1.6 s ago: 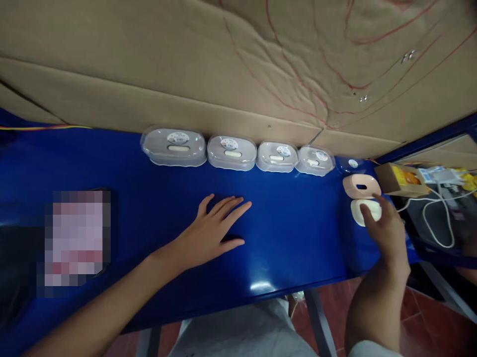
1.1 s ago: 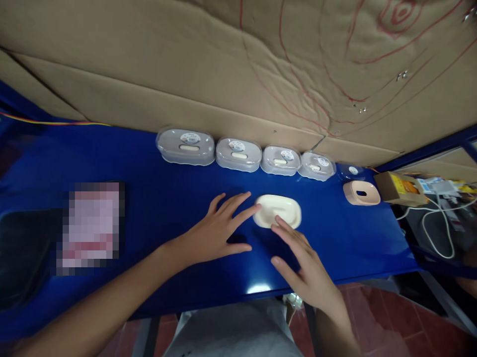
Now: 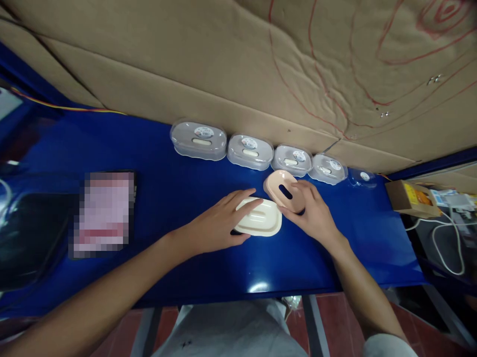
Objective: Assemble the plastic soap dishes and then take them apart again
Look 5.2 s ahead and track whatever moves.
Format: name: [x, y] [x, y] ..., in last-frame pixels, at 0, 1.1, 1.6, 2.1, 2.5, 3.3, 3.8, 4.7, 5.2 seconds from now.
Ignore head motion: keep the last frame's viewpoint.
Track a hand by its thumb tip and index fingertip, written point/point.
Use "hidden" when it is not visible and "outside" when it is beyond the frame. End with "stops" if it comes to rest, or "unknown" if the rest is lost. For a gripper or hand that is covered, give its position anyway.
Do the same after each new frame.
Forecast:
pink slotted soap dish tray: [285, 191] [257, 214] [261, 213] [260, 215] [265, 221] [262, 224] stops
clear lid with sticker: [362, 178] [362, 178] [362, 181] [353, 198] [292, 219] [266, 222] stops
left hand: [245, 231]/[260, 201] [247, 233]/[258, 194] [245, 227]/[257, 195] [245, 229]/[257, 195] [249, 238]/[258, 190] [254, 243]/[263, 201] stops
right hand: [284, 210]/[292, 187] [265, 237]/[254, 216] [348, 188]/[362, 177] [338, 204]/[354, 185] [286, 238]/[288, 197] [260, 244]/[255, 213] [259, 244]/[257, 210] stops

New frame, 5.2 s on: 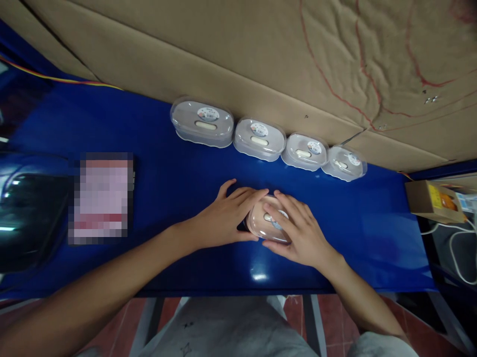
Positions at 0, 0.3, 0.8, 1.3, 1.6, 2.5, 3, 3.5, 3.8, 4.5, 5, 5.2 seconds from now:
pink slotted soap dish tray: [268, 220] [268, 220] [268, 220] [267, 220] [267, 220] [267, 218] [267, 219] [267, 218] [268, 218] [268, 218] [274, 215] [293, 202]
clear lid with sticker: [271, 218] [270, 218] [270, 218] [270, 218] [269, 218] [270, 216] [269, 218] [269, 217] [269, 217] [269, 217] [276, 213] [296, 200]
left hand: [258, 236]/[270, 193] [258, 235]/[270, 193] [259, 238]/[269, 193] [257, 238]/[268, 193] [258, 238]/[268, 193] [257, 236]/[269, 189] [258, 236]/[268, 192] [258, 236]/[268, 192] [258, 236]/[268, 192] [257, 237]/[269, 192] [257, 231]/[270, 188] [256, 225]/[270, 189]
right hand: [264, 240]/[265, 204] [264, 240]/[265, 204] [264, 241]/[264, 204] [264, 241]/[264, 203] [264, 239]/[263, 205] [264, 237]/[261, 205] [262, 236]/[261, 202] [261, 236]/[261, 203] [262, 236]/[261, 203] [262, 238]/[262, 203] [271, 235]/[273, 201] [286, 220]/[294, 188]

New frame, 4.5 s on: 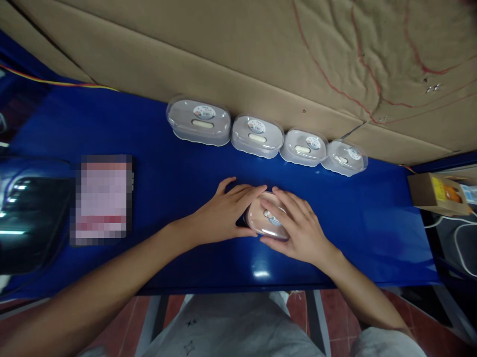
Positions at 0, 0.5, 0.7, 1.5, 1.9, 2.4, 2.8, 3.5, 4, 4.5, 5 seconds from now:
pink slotted soap dish tray: [268, 215] [274, 212] [293, 198] [294, 198] [294, 198] [294, 198] [309, 199] [376, 182] [379, 172] stops
clear lid with sticker: [269, 214] [276, 210] [296, 196] [297, 196] [297, 196] [297, 196] [313, 197] [379, 180] [381, 169] stops
clear lid with sticker: [199, 118] [199, 118] [199, 118] [199, 118] [199, 118] [199, 118] [199, 118] [199, 118] [199, 118] [200, 123] [248, 191]
grey slotted soap dish tray: [200, 124] [200, 124] [200, 124] [200, 124] [200, 124] [200, 124] [200, 124] [200, 124] [200, 124] [201, 132] [248, 196]
left hand: [258, 234]/[268, 189] [258, 228]/[269, 185] [256, 222]/[269, 186] [255, 220]/[269, 190] [255, 220]/[269, 190] [256, 220]/[269, 190] [255, 220]/[269, 191] [255, 220]/[269, 195] [251, 211]/[265, 190] [215, 162]/[215, 131] [244, 215]/[252, 189]
right hand: [263, 235]/[261, 200] [271, 232]/[273, 198] [286, 216]/[293, 184] [288, 216]/[294, 183] [288, 216]/[294, 184] [288, 216]/[294, 184] [307, 215]/[310, 190] [374, 191]/[381, 176] [408, 178]/[419, 165] [292, 208]/[283, 201] [269, 227]/[269, 202]

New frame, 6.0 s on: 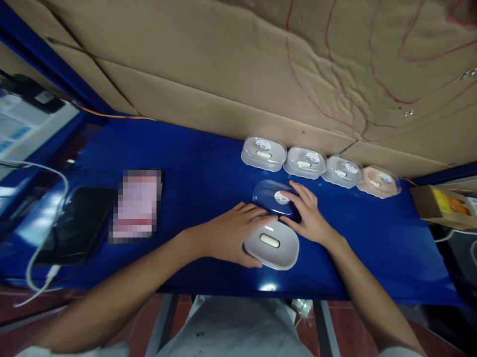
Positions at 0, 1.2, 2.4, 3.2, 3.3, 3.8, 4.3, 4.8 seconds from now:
clear lid with sticker: [274, 196] [282, 188] stops
grey slotted soap dish tray: [271, 243] [275, 208] [278, 235] [276, 248] stops
cream soap dish base: [270, 241] [288, 233] [297, 192] [272, 208] [268, 217] [273, 212] [270, 216] [275, 223]
left hand: [257, 269]/[279, 221] [263, 236]/[268, 183] [268, 229]/[269, 183] [247, 212]/[256, 184] [244, 218]/[252, 194] [248, 215]/[261, 192] [250, 222]/[259, 196] [255, 223]/[264, 197]
right hand: [282, 217]/[281, 193] [295, 249]/[304, 190] [295, 209]/[313, 185] [279, 232]/[289, 197] [277, 241]/[288, 204] [277, 236]/[287, 201] [278, 241]/[287, 204] [281, 244]/[292, 205]

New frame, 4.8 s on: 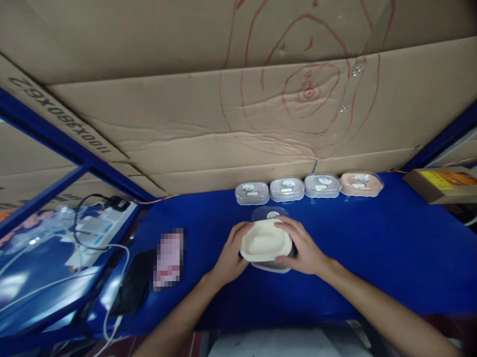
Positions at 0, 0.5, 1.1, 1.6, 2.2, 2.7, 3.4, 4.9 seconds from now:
clear lid with sticker: [270, 214] [270, 214] [270, 214] [270, 214] [270, 214] [270, 214] [270, 214] [258, 216]
grey slotted soap dish tray: [271, 266] [271, 266] [271, 266] [271, 239] [275, 240] [272, 239] [269, 240] [252, 243]
cream soap dish base: [266, 242] [258, 231] [282, 278] [274, 274] [286, 285] [284, 285] [284, 285] [272, 292]
left hand: [253, 247]/[254, 223] [257, 258]/[243, 213] [275, 307]/[270, 255] [264, 304]/[271, 252] [282, 310]/[284, 261] [278, 309]/[284, 256] [330, 279]/[321, 234] [297, 255]/[286, 221]
right hand: [274, 259]/[272, 223] [275, 257]/[278, 219] [315, 303]/[293, 257] [305, 282]/[278, 239] [290, 254]/[275, 231] [291, 256]/[276, 235] [303, 220]/[295, 203] [285, 244]/[276, 221]

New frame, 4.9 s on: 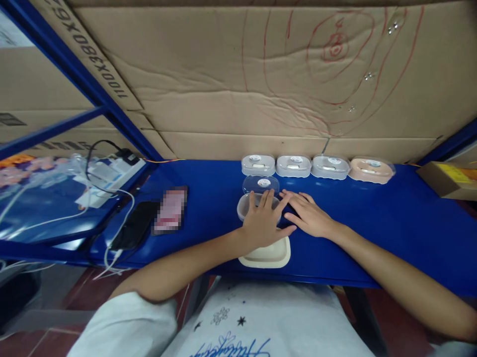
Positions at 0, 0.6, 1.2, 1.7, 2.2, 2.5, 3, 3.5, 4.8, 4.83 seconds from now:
clear lid with sticker: [261, 184] [224, 170] [224, 164] stops
grey slotted soap dish tray: [252, 207] [217, 190] [215, 181] stops
cream soap dish base: [265, 251] [223, 220] [213, 207] stops
clear lid with sticker: [258, 163] [258, 163] [258, 163] [258, 163] [255, 162] [259, 178] [268, 201] [259, 180] [251, 165] [251, 165]
grey slotted soap dish tray: [258, 167] [258, 167] [258, 167] [258, 167] [255, 167] [258, 184] [265, 211] [267, 217] [268, 223] [267, 222]
left hand: [294, 227]/[288, 195] [244, 198]/[241, 178] [247, 200]/[246, 180] [177, 209]/[176, 202] [275, 250]/[287, 240] [263, 222]/[271, 207] [264, 223]/[264, 194] [266, 239]/[273, 233] [268, 240]/[275, 226] [268, 240]/[275, 225]
right hand: [284, 215]/[278, 194] [283, 216]/[277, 195] [285, 216]/[279, 199] [285, 217]/[278, 202] [262, 178]/[260, 163] [264, 195]/[262, 182] [275, 208]/[273, 196] [272, 189]/[269, 182] [276, 246]/[268, 207] [276, 245]/[268, 207]

